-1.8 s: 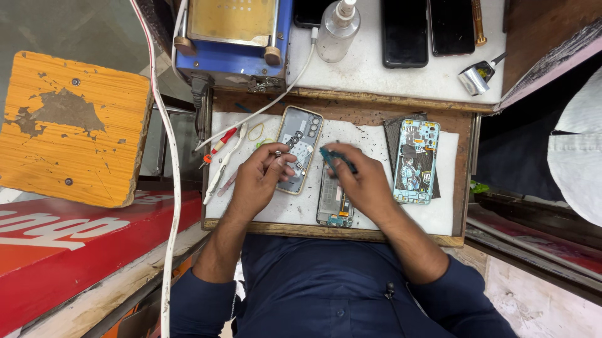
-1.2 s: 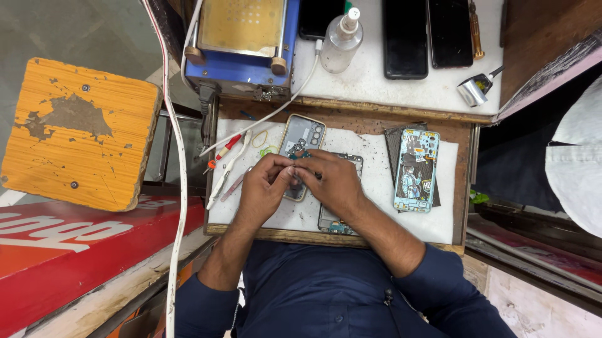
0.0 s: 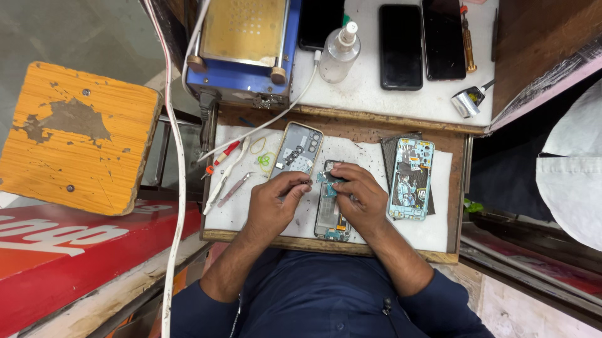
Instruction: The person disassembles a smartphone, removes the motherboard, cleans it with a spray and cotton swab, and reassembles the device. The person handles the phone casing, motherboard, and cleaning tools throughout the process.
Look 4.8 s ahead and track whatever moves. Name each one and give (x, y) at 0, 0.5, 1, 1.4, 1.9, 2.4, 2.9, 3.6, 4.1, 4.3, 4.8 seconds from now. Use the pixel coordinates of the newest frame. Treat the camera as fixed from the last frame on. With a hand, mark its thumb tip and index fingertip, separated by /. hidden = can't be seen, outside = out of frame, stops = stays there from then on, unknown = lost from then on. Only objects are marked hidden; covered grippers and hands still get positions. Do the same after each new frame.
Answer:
teal phone motherboard: (329, 184) (328, 187) (327, 188) (330, 200) (332, 198) (335, 203) (333, 198) (329, 201) stops
left hand: (304, 187)/(305, 178) (320, 198)/(321, 189) (314, 197)/(316, 186) (302, 186)/(305, 179) (305, 193)/(308, 181) (308, 201)/(310, 195) (311, 195)/(310, 181) (314, 194)/(312, 184) (319, 195)/(316, 183) stops
right hand: (338, 184)/(339, 186) (341, 190)/(336, 186) (332, 197)/(328, 180) (334, 198)/(328, 185) (336, 206)/(336, 193) (351, 204)/(349, 203) (344, 205)/(344, 208) (331, 207)/(331, 194) (331, 209)/(337, 192) (330, 210)/(336, 195) (329, 210)/(339, 196)

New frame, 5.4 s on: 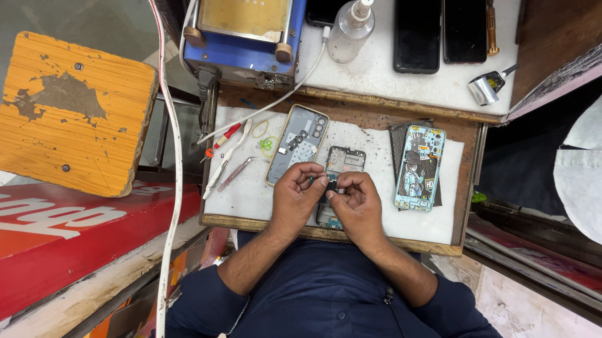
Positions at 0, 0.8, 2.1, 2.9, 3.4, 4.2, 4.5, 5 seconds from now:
teal phone motherboard: (331, 183) (331, 186) (334, 191) (343, 190) (350, 184) (355, 179) (353, 179) (350, 180)
left hand: (324, 181)/(322, 168) (324, 183)/(322, 172) (311, 180)/(311, 165) (293, 171)/(293, 159) (296, 169)/(300, 164) (295, 166)/(295, 155) (298, 169)/(298, 159) (296, 169)/(296, 162)
right hand: (332, 197)/(342, 183) (332, 197)/(343, 186) (343, 194)/(352, 181) (352, 191)/(342, 182) (362, 182)/(350, 169) (359, 184)/(358, 171) (356, 182)/(358, 165) (353, 184)/(356, 169)

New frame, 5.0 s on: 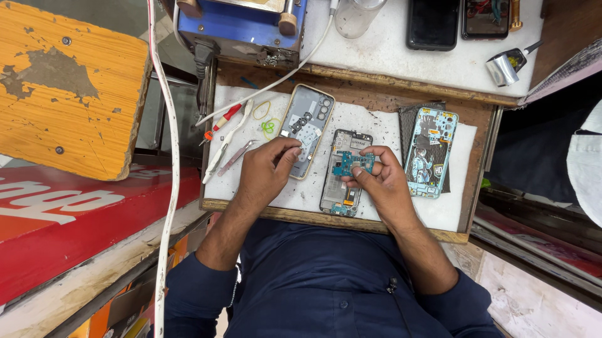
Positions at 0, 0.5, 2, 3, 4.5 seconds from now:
teal phone motherboard: (354, 164) (352, 163) (355, 168) (353, 167) (350, 181)
left hand: (298, 152)/(298, 145) (321, 173)/(323, 162) (325, 181)/(327, 170) (292, 157)/(294, 148) (326, 185)/(324, 166)
right hand: (357, 169)/(360, 153) (356, 168)/(361, 147) (356, 175)/(356, 162) (361, 170)/(361, 148) (350, 186)/(354, 178)

